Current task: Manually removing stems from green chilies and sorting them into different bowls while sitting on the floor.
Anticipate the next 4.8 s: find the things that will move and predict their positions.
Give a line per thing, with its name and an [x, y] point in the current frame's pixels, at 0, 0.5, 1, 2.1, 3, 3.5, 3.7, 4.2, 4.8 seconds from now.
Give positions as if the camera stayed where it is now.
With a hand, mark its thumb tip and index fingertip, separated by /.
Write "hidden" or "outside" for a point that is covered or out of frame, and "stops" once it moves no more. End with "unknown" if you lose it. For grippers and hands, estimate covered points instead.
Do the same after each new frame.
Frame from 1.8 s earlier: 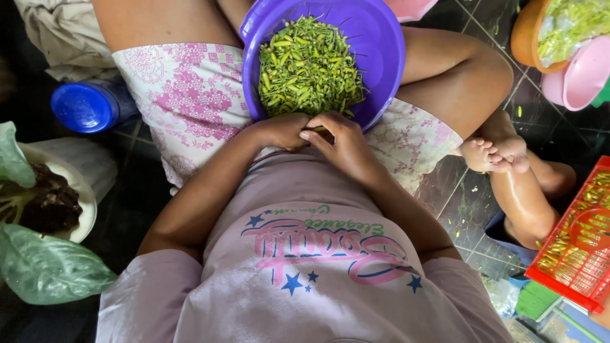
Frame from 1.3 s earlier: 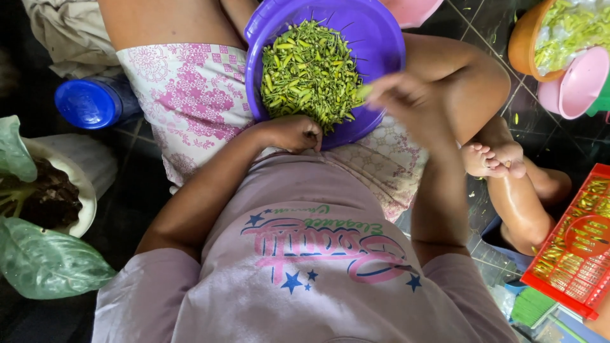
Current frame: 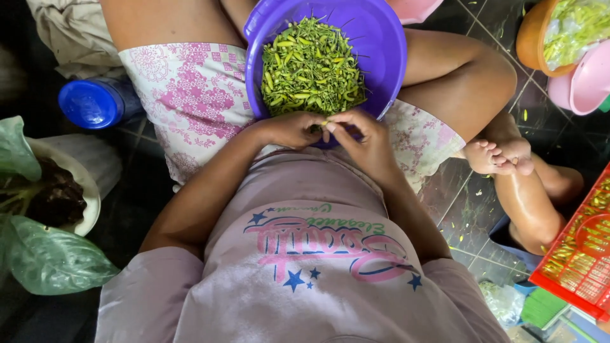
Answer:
left hand: [318, 135]/[325, 139] [311, 136]/[317, 147] [317, 135]/[311, 147] [313, 141]/[318, 146] [318, 135]/[318, 146] [310, 140]/[306, 149] [311, 140]/[306, 151] [310, 137]/[307, 150] [311, 133]/[310, 143]
right hand: [331, 126]/[330, 120] [321, 133]/[322, 129] [337, 117]/[333, 112] [273, 77]/[279, 74] [318, 123]/[320, 119] [322, 127]/[323, 126] [333, 90]/[337, 68] [296, 76]/[299, 68] [326, 128]/[326, 125]

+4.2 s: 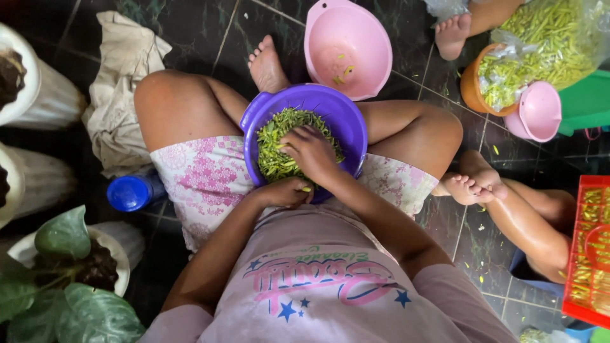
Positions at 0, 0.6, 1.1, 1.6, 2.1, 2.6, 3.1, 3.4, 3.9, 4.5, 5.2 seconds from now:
left hand: [306, 194]/[306, 206] [306, 192]/[308, 200] [305, 192]/[299, 207] [307, 194]/[304, 202] [309, 194]/[307, 203] [306, 194]/[308, 202] [307, 197]/[311, 203] [308, 197]/[312, 203] [309, 197]/[312, 206] [309, 195]/[318, 191] [304, 190]/[309, 201]
right hand: [284, 150]/[285, 143] [316, 184]/[315, 181] [308, 186]/[308, 186] [291, 159]/[289, 155] [319, 173]/[314, 169] [313, 182]/[310, 178] [300, 161]/[295, 158] [300, 149]/[301, 145] [279, 170]/[285, 163] [314, 185]/[307, 180] [311, 190]/[312, 185]

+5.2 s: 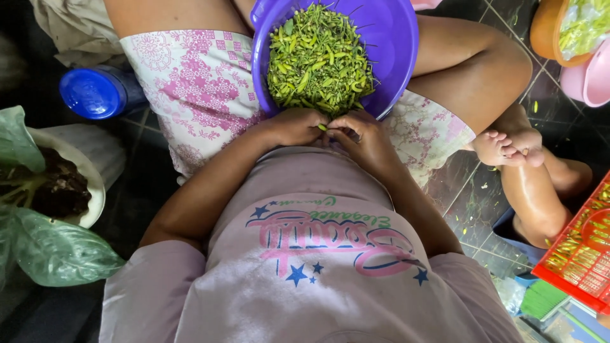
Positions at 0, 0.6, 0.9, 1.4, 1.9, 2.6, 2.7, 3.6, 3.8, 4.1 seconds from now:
green chili: hidden hidden hidden hidden [335, 126] [323, 127] stops
left hand: [318, 129]/[320, 143] [320, 135]/[316, 146] [321, 136]/[316, 147] [318, 138]/[317, 145] [322, 135]/[320, 148] [322, 137]/[315, 146] [321, 137]/[315, 146] [324, 139]/[316, 145] stops
right hand: [329, 133]/[331, 127] [328, 132]/[328, 130] [329, 130]/[329, 131] [315, 76]/[309, 73] [347, 122]/[337, 120] [328, 130]/[331, 126] [328, 129]/[333, 127] [324, 128]/[322, 129] stops

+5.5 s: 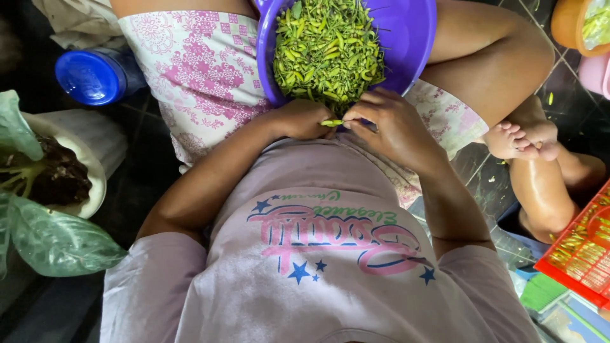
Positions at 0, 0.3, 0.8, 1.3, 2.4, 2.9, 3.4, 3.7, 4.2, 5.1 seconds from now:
green chili: hidden hidden hidden hidden hidden hidden hidden hidden [374, 72] [333, 112]
right hand: [351, 125]/[350, 123] [343, 124]/[340, 124] [340, 123]/[341, 120] [342, 83]/[336, 70] [329, 130]/[331, 112] [337, 123]/[338, 116] outside [291, 86]/[280, 73] [374, 79]/[383, 76] [335, 114]/[339, 109]

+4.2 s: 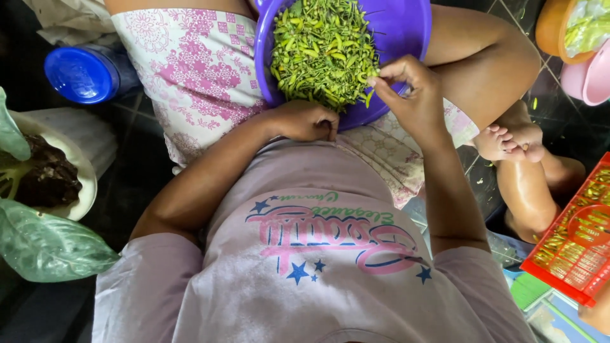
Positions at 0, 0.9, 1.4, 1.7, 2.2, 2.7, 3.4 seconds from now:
green chili: [373, 76] [331, 115] [327, 122] [328, 123] [328, 120] hidden hidden
left hand: [322, 132]/[329, 140] [324, 125]/[322, 137] [325, 127]/[317, 138] [326, 131]/[318, 139] [324, 131]/[321, 141] [328, 134]/[323, 147] [328, 132]/[332, 139]
right hand: [372, 82]/[382, 80] [334, 117]/[338, 111] [368, 94]/[358, 89] [316, 58]/[317, 49] [333, 128]/[333, 120] [459, 42]/[458, 52] [370, 106]/[371, 98]

